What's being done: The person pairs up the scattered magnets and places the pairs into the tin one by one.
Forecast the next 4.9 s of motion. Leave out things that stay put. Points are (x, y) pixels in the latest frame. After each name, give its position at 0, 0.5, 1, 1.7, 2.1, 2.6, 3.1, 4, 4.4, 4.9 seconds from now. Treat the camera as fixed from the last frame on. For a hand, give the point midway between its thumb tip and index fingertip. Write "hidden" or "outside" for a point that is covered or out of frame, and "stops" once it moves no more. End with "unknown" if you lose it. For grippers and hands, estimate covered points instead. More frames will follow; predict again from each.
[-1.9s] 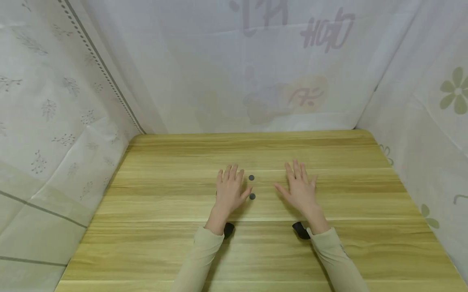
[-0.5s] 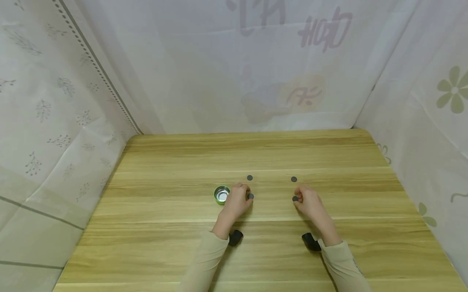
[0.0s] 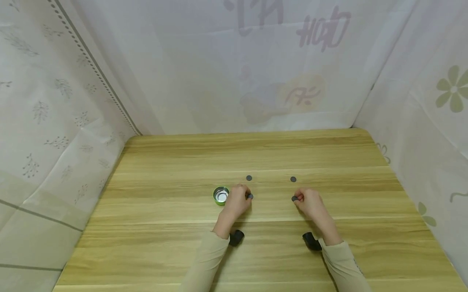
small dark round magnet: (250, 196) (251, 196) (252, 197) (254, 198) (256, 198) (258, 199) (260, 199) (262, 199) stops
small dark round magnet: (294, 199) (293, 198) (291, 198) (287, 197) (284, 197) (281, 198) (279, 198) (277, 199) (274, 199) (271, 199)
left hand: (245, 198) (246, 197) (247, 198) (249, 199) (250, 199) (252, 200) (253, 200) (257, 201) stops
right hand: (290, 201) (290, 202) (287, 201) (283, 200) (280, 200) (277, 200) (275, 201) (272, 201) (269, 201) (267, 202)

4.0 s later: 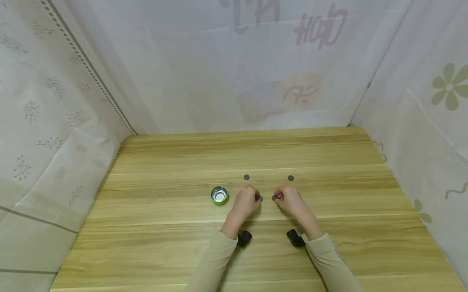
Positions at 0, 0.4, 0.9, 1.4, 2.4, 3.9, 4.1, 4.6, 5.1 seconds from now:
left hand: (254, 200) (255, 200) (257, 200) (257, 201) (256, 200) (250, 204) (249, 205) (241, 210) (230, 213)
right hand: (270, 200) (267, 201) (265, 201) (264, 202) (260, 201) stops

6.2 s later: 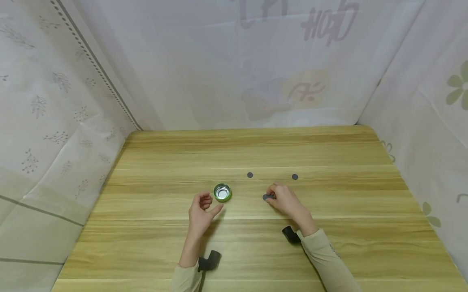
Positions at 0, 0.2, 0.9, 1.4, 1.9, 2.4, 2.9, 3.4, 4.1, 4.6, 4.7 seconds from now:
small dark round magnet: (265, 196) (265, 196) (265, 197) (265, 197) (263, 197) (263, 195) (261, 191) (258, 188) (251, 186) (246, 186) (245, 186)
small dark round magnet: (269, 196) (269, 196) (269, 197) (269, 196) (268, 196) (267, 194) (265, 191) (262, 188) (255, 186) (250, 185) (249, 185)
right hand: (261, 200) (261, 200) (261, 200) (261, 201) (260, 200) (258, 198) (257, 194) (254, 192) (247, 189) (243, 188) (242, 188)

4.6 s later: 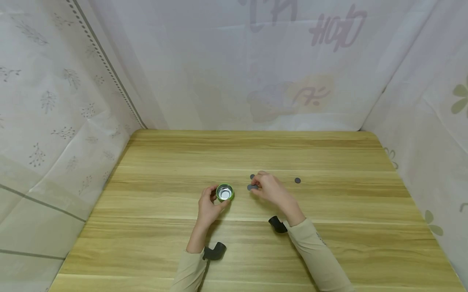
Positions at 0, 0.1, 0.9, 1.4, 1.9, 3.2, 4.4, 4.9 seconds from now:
small dark round magnet: (249, 187) (248, 187) (243, 187) (239, 187) (235, 187) (225, 190) hidden hidden
small dark round magnet: (254, 187) (253, 187) (247, 187) (243, 186) (239, 186) (230, 188) hidden hidden
left hand: (217, 195) (217, 195) (217, 195) (217, 194) (218, 194) (217, 195) (219, 191) (223, 184)
right hand: (246, 190) (245, 190) (239, 190) (235, 190) (230, 190) (219, 192) (229, 188) (237, 187)

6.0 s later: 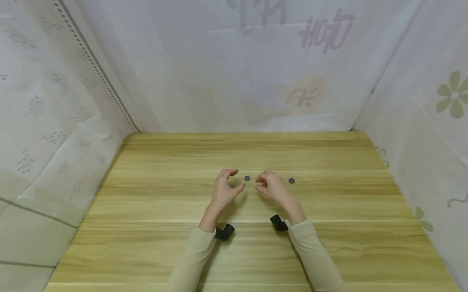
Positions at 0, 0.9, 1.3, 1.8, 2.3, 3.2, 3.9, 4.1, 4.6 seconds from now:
small dark round magnet: (247, 178) (247, 178) (247, 178) (248, 178) (249, 177) (251, 178) (253, 180) (254, 180) (257, 182)
small dark round magnet: (292, 181) hidden hidden (292, 179) (292, 179) (287, 180) (280, 182) (277, 181) (272, 183)
left hand: (235, 179) (243, 176) (243, 177) (244, 178) (242, 177) (242, 183) (246, 185) (248, 184) (251, 184)
right hand: (250, 187) (268, 186) (276, 183) (285, 180) (287, 181) (281, 183) (273, 184) (270, 184) (265, 185)

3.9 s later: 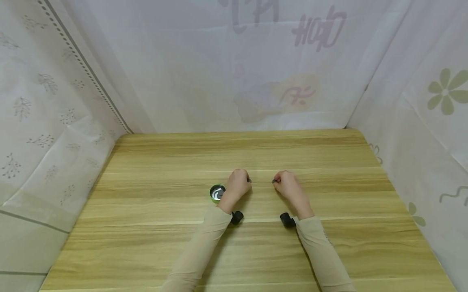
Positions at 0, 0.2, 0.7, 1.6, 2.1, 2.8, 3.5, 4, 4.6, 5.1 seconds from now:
small dark round magnet: (275, 181) (272, 181) (267, 183) (261, 184) stops
left hand: (242, 185) (244, 184) (246, 183) (250, 184) (250, 185) (250, 185) (246, 184) (246, 187) (244, 192) (241, 196)
right hand: (269, 183) (266, 184) (261, 185) (256, 186) (256, 187) (254, 187) (250, 186) stops

